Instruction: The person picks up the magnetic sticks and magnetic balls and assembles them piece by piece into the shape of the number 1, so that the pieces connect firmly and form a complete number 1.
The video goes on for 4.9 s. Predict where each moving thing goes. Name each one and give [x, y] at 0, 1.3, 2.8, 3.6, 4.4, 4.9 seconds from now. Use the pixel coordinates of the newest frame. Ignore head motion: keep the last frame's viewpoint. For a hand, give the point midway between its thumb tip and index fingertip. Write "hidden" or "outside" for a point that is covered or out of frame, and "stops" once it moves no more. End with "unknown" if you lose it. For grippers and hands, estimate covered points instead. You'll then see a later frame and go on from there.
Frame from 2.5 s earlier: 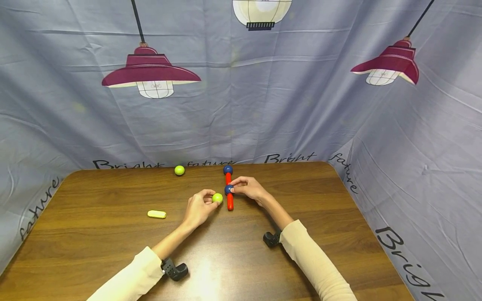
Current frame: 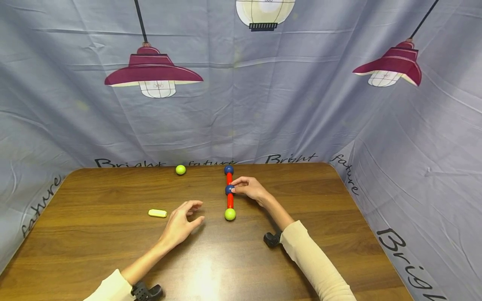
lime green magnetic stick: [157, 213] [158, 214] [198, 222] [223, 230] [231, 231] [231, 230]
left hand: [207, 212] [164, 214] [203, 225] [228, 230] [237, 232] [238, 232]

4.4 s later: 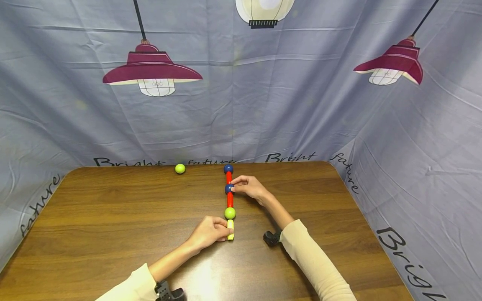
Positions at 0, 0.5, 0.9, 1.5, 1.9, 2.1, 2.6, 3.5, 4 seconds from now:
left hand: [236, 232] [237, 231] [237, 230] [237, 230] [237, 229] [236, 229] [235, 227] [212, 201] [195, 182]

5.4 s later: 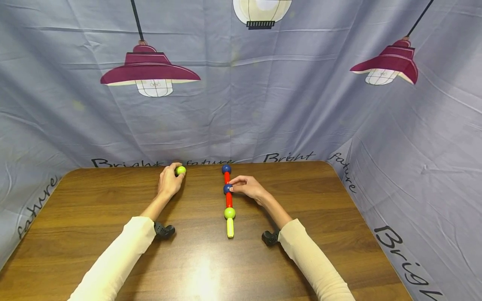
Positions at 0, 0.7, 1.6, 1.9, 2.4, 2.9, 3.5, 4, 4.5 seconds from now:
lime green magnetic ball: [181, 171] [193, 180] [201, 191] [202, 194] [204, 196] [208, 204] [211, 213] [212, 222] [217, 231]
left hand: [186, 169] [198, 179] [205, 191] [207, 194] [209, 196] [212, 204] [216, 214] [218, 224] [222, 233]
right hand: [234, 188] [234, 188] [233, 187] [233, 188] [233, 188] [233, 188] [235, 187] [239, 195] [242, 210]

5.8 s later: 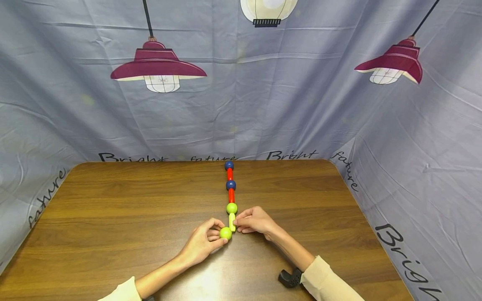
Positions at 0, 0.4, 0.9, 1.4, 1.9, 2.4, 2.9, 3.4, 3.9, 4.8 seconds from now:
lime green magnetic ball: [232, 208] [232, 208] [232, 208] [232, 208] [232, 208] [232, 208] [229, 209] [227, 210] [223, 209] [218, 209]
lime green magnetic stick: [232, 222] [232, 222] [232, 222] [232, 222] [232, 222] [232, 222] [230, 223] [227, 223] [223, 223] [218, 222]
chain of blue magnetic balls and red sticks: [230, 185] [230, 185] [230, 185] [230, 185] [230, 185] [230, 185] [228, 186] [226, 187] [222, 186] [217, 186]
right hand: [238, 224] [238, 224] [236, 224] [237, 224] [237, 224] [237, 225] [235, 225] [231, 225] [227, 225] [223, 225]

